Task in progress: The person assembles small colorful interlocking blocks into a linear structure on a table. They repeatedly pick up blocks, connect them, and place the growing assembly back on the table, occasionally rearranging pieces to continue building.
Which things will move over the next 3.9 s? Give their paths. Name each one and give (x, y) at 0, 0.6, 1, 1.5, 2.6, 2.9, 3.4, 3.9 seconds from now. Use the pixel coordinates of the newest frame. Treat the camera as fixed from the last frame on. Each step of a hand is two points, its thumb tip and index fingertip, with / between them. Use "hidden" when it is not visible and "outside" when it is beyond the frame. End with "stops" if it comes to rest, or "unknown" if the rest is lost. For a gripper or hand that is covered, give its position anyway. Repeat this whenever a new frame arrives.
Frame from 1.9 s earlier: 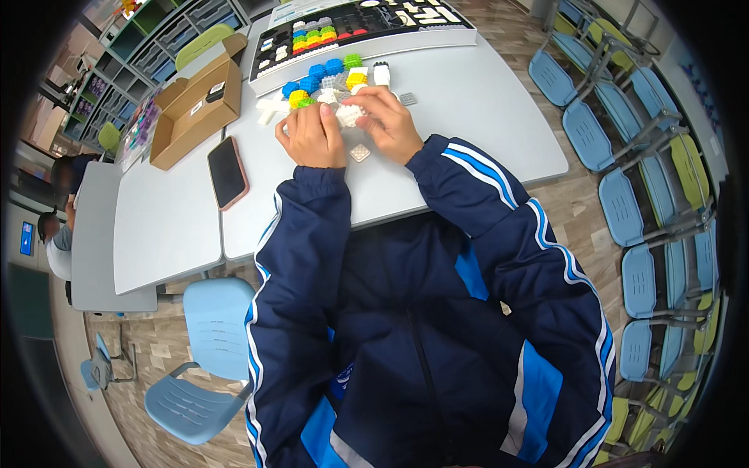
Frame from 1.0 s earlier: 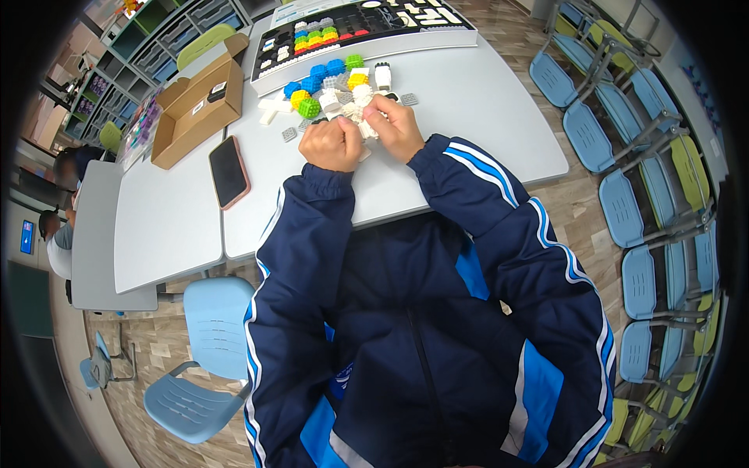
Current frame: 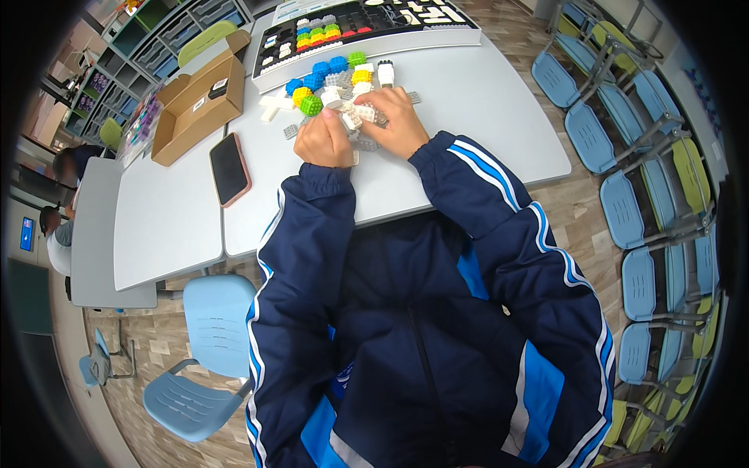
left hand: (327, 111)/(339, 113) (342, 111)/(346, 121) (343, 113)/(346, 125) (345, 112)/(347, 126) (337, 112)/(346, 117) (326, 110)/(340, 113) (323, 108)/(337, 109) (323, 106)/(330, 102)
right hand: (362, 119)/(360, 103) (356, 118)/(368, 120) (356, 120)/(365, 126) (360, 117)/(362, 125) (364, 114)/(365, 124) (364, 107)/(366, 111) (356, 118)/(352, 99) (356, 123)/(353, 100)

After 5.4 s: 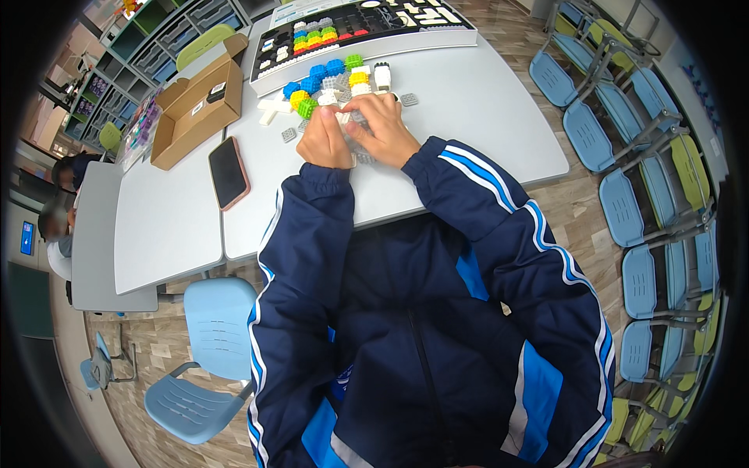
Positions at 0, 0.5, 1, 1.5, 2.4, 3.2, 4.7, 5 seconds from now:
white studded ball block: (344, 118) (348, 121) (348, 121) (346, 121) (346, 127) (386, 131) stops
left hand: (325, 110)/(339, 112) (334, 114)/(342, 112) (331, 114)/(343, 111) (328, 112)/(344, 110) (328, 116)/(345, 115) (353, 114)/(345, 109) (343, 109)/(341, 105) (342, 109)/(341, 107)
right hand: (345, 128)/(347, 110) (353, 121)/(360, 119) (354, 121)/(359, 118) (353, 120)/(360, 119) (364, 112)/(364, 109) (391, 88)/(400, 86) (382, 83)/(387, 82) (385, 78)/(391, 76)

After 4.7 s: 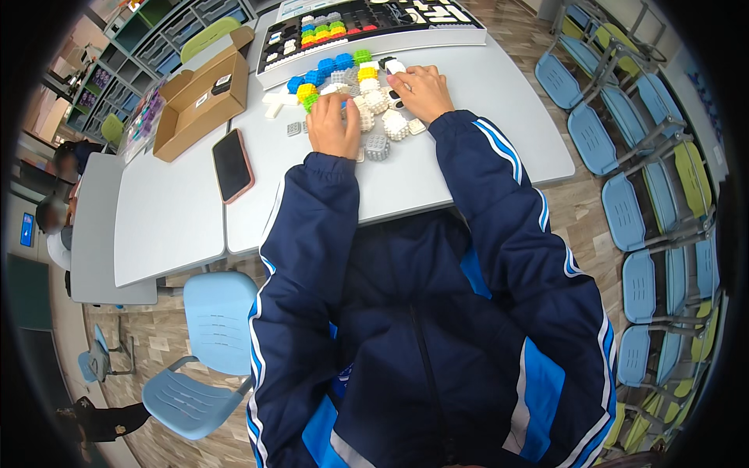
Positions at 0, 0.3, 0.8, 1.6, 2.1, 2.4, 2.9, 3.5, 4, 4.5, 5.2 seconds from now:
white module with purple square: (393, 67) (395, 67) (404, 70) (376, 94) (383, 103) (379, 110) (375, 113) (375, 112) (395, 89) (374, 116) (374, 119)
white module with blue square: (343, 112) (342, 111) (345, 109) (350, 114) (349, 122) (347, 119) (344, 120) (342, 118) (337, 115) (325, 110) (346, 109)
black block: hidden hidden (387, 77) (350, 102) (349, 109) (347, 109) hidden hidden hidden (316, 102) (354, 103)
left hand: (351, 104)/(349, 100) (350, 104)/(349, 102) (351, 105)/(349, 102) (373, 112)/(348, 91) (367, 114)/(356, 100) (364, 110)/(357, 103) (361, 108)/(358, 107) (358, 107)/(356, 108) (350, 101)/(351, 102) (323, 102)/(320, 88) (356, 105)/(360, 92)
right hand: (391, 79)/(395, 79) (394, 74)/(400, 73) (393, 80)/(413, 71) (359, 105)/(382, 89) (364, 103)/(370, 98) (364, 101)/(371, 103) (365, 98)/(372, 106) (363, 96)/(374, 107) (377, 79)/(382, 82) (365, 129)/(363, 110) (362, 100)/(370, 110)

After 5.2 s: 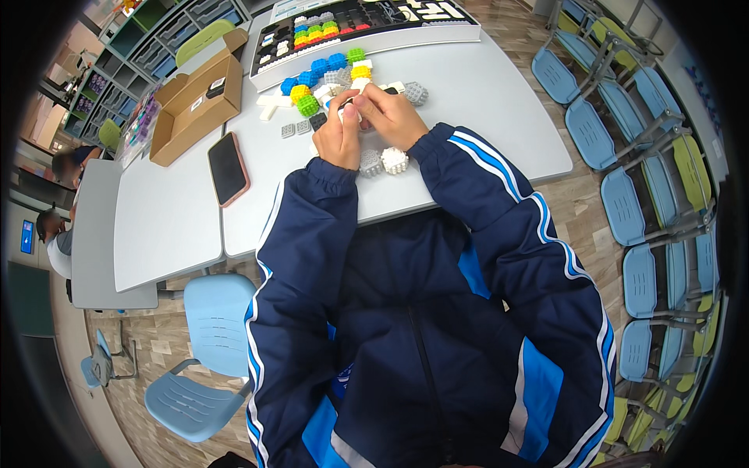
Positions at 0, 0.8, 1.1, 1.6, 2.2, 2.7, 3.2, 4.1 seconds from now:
black block: (348, 103) (354, 105) (345, 99) (345, 99) (350, 107) (358, 108) (360, 107) (362, 113)
left hand: (349, 106)/(353, 92) (343, 106)/(353, 92) (358, 107)/(340, 88) (370, 114)/(335, 94) (356, 107)/(355, 98) (353, 108)/(362, 102) stops
right hand: (356, 100)/(364, 110) (373, 85)/(368, 93) (375, 81)/(376, 80) (351, 107)/(366, 118) (363, 100)/(361, 113) (364, 98)/(359, 118) stops

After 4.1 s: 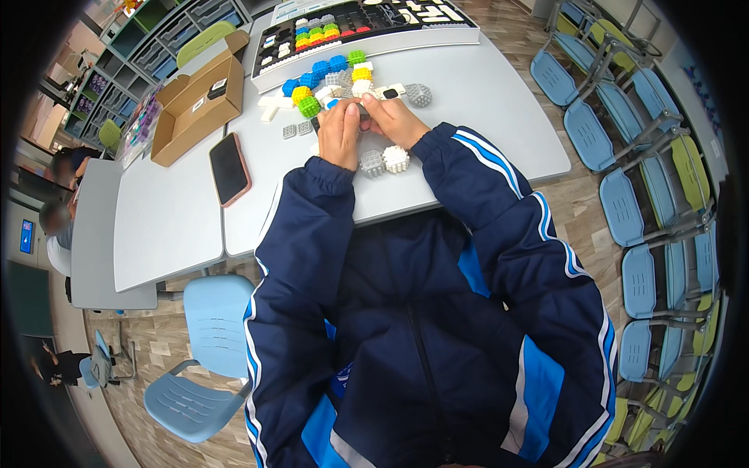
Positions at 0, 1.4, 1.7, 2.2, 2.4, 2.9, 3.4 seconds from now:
gray studded ball block: (372, 164) (372, 164) (372, 164) (372, 164) (372, 164) (377, 123) (406, 75)
white studded ball block: (396, 160) (396, 160) (396, 160) (396, 160) (396, 160) (402, 119) (429, 73)
white studded ball block: hidden (364, 103) (364, 103) (364, 103) (364, 103) (374, 104) (396, 64)
black block: (362, 110) (329, 100) (341, 103) (322, 115) stops
left hand: (352, 108)/(360, 105) (337, 101)/(331, 88) (351, 108)/(343, 91) (334, 100)/(325, 87) (357, 131)/(304, 92) (382, 139)/(338, 91) (412, 87)/(371, 47)
right hand: (364, 96)/(356, 118) (382, 82)/(383, 89) (380, 97)/(375, 82) (365, 102)/(357, 86) (368, 150)/(362, 98) (384, 139)/(383, 85) (412, 88)/(409, 48)

